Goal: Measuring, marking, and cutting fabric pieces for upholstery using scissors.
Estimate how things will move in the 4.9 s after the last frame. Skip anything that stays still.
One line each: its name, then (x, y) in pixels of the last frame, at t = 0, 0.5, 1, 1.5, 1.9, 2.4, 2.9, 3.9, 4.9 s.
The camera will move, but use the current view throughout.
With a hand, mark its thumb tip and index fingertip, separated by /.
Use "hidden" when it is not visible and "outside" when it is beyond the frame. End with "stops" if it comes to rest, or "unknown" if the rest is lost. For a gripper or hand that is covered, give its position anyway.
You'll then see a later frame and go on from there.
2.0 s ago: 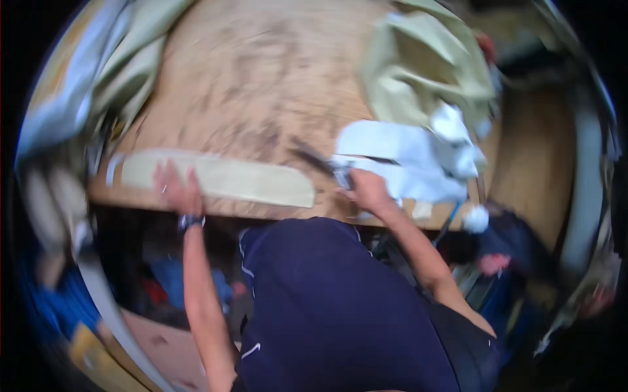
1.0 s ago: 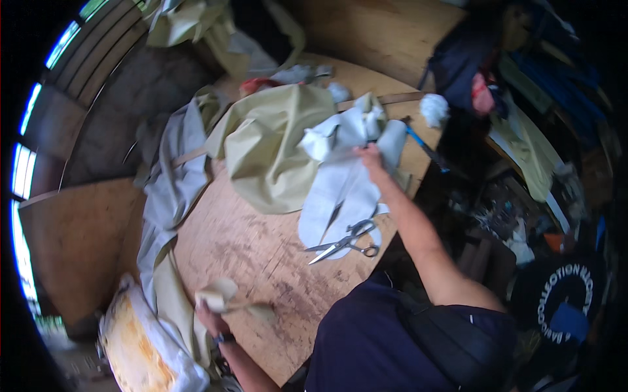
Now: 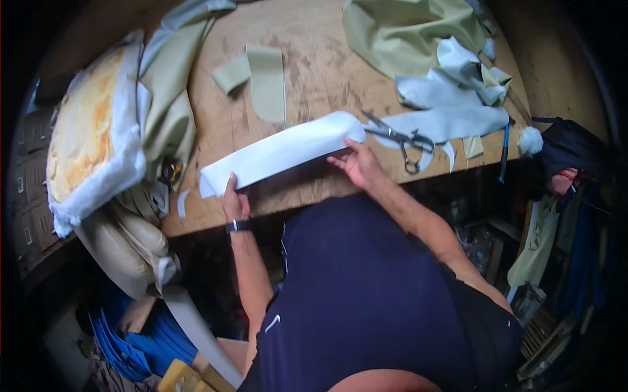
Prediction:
rounded beige vinyl panel with white backing: (282, 152) (283, 160) (309, 156) (309, 156) (309, 156) (309, 156) (309, 156) (293, 176) hidden
rounded beige vinyl panel with white backing: (449, 123) (449, 123) (449, 123) (464, 125) (455, 110) (281, 153) (290, 141) (294, 160) (324, 47)
left hand: (233, 175)/(231, 172) (206, 190)/(201, 187) (255, 110)/(244, 104) (252, 74)/(239, 63) (290, 125)/(291, 122) (247, 152)/(246, 144) (198, 181)/(197, 180) (208, 189)/(205, 190) (323, 147)/(317, 132)
right hand: (347, 139)/(339, 139) (373, 150)/(374, 153) (378, 161)/(382, 157) (424, 123)/(421, 115) (439, 94)/(443, 92) (324, 159)/(323, 154) (371, 144)/(378, 136) (391, 150)/(397, 145) (425, 211)/(427, 209)

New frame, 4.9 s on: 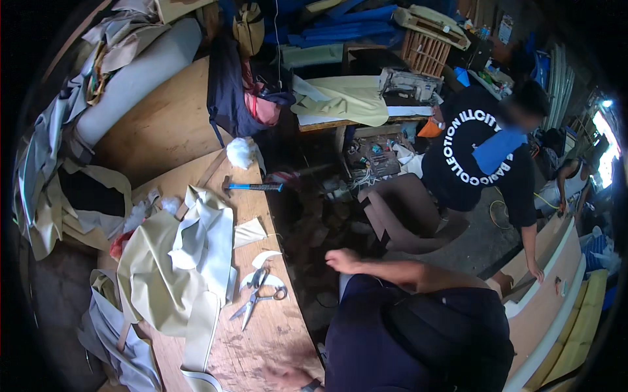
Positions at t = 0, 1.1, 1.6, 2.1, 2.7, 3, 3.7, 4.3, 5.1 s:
long sewn beige vinyl band: (206, 237) (201, 237) (235, 364) (263, 347) (279, 359) (278, 362) (287, 366) (282, 368) (291, 377)
left hand: (275, 362)/(263, 366) (318, 312)/(311, 311) (280, 377)/(269, 380) (309, 384)/(310, 388) outside (261, 391)/outside outside outside outside
right hand: (325, 263)/(325, 259) (207, 196)/(210, 199) outside (278, 312)/(274, 310) (280, 310)/(273, 314) (281, 310)/(276, 317) (297, 305)/(291, 305) (283, 319)/(276, 323) (286, 320)/(278, 305)

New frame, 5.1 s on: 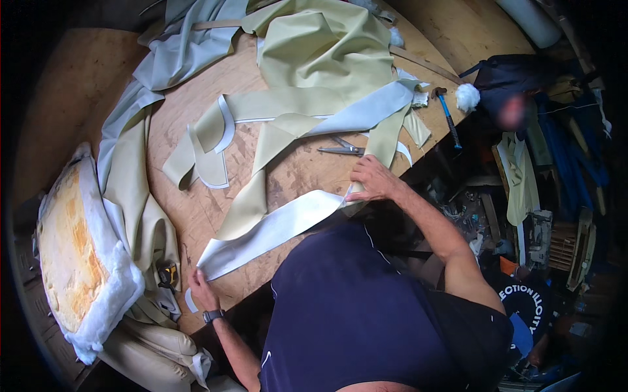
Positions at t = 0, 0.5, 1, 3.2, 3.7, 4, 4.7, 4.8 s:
long sewn beige vinyl band: (280, 225) (266, 227) (299, 218) (106, 167) (289, 213) (285, 218) (276, 222) (276, 222)
left hand: (203, 271)/(200, 268) (201, 268)/(199, 272) (245, 228)/(240, 222) unknown
right hand: (350, 196)/(360, 181) (340, 162)/(340, 149) (298, 190)/(286, 167) outside (336, 169)/(329, 166) (340, 178)/(338, 169) (322, 175)/(317, 175) (321, 175)/(316, 173)

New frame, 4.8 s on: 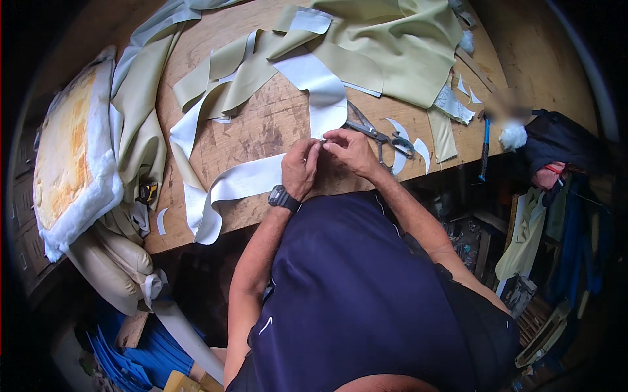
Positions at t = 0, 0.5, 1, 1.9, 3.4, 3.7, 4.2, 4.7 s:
long sewn beige vinyl band: (263, 174) (255, 187) (292, 93) hidden hidden hidden hidden hidden
left hand: (316, 147)/(315, 142) (307, 146)/(306, 149) (316, 134)/(312, 133) (410, 203)/(411, 199) (496, 252)/(503, 262) (497, 261)/(496, 259) (492, 251)/(500, 263) (490, 277)/(490, 279)
right hand: (328, 143)/(324, 139) (320, 143)/(321, 143) (354, 134)/(355, 128) (386, 274)/(397, 284) (500, 283)/(504, 287) (502, 284)/(501, 286) (469, 272)/(468, 275) (408, 256)/(401, 258)

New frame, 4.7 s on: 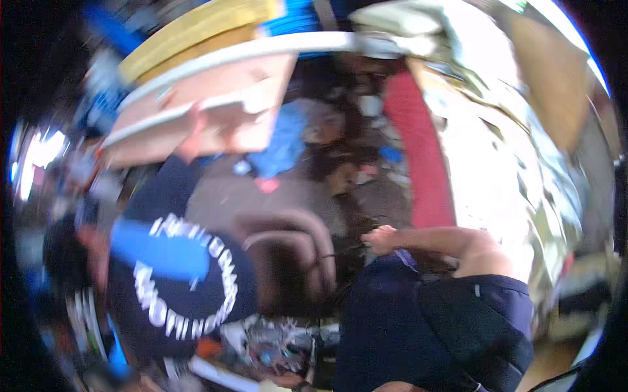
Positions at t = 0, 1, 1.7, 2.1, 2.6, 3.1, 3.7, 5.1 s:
long sewn beige vinyl band: hidden (459, 136) (459, 136) (459, 136) (453, 128) (441, 109) (354, 95) (252, 90)
long thin knife blade: hidden (468, 163) (487, 151) (453, 109) (434, 103) (456, 108) hidden (207, 51)
left hand: (270, 365)/(262, 365) (519, 63)/(531, 72) (445, 99)/(446, 102) (439, 108)/(439, 111) (433, 119)/(430, 114) (432, 95)/(432, 98) (311, 75)/(312, 73) (267, 132)/(263, 131)
right hand: (374, 249)/(369, 244) (463, 174)/(463, 173) (476, 159)/(478, 162) (454, 126)/(457, 124) (447, 125)/(449, 118) (458, 124)/(460, 116) (420, 102)/(405, 110) (235, 51)/(226, 65)

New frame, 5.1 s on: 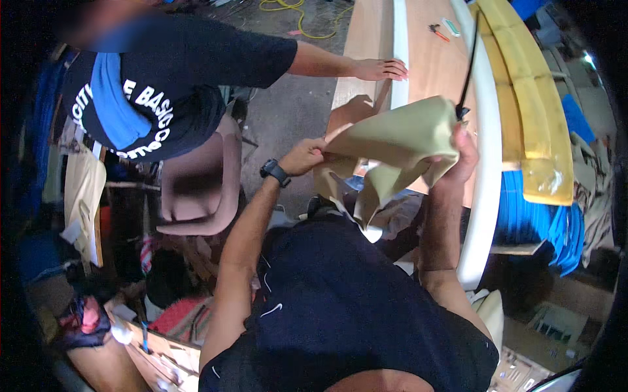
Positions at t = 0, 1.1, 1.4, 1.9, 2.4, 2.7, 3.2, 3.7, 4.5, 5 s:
long sewn beige vinyl band: (388, 147) (190, 209) (185, 218) (175, 216) (154, 204) (148, 214) (158, 218) stops
long thin knife blade: (469, 69) (387, 101) (321, 121) (212, 193) (176, 179) (167, 182) (153, 183) (159, 197) (160, 194) (163, 199)
left hand: (330, 160)/(336, 153) (183, 188)/(191, 187) (188, 182)/(191, 184) (167, 196)/(174, 202) (179, 194)/(187, 194) (176, 186)/(184, 183) (174, 182)/(182, 176) (176, 184)/(184, 179) stops
right hand: (459, 129)/(436, 105) (361, 143)/(364, 139) (310, 160)/(313, 158) (235, 210)/(234, 201) (202, 173)/(201, 169) (189, 166)/(182, 158) (174, 168)/(170, 163) (177, 169)/(175, 165) stops

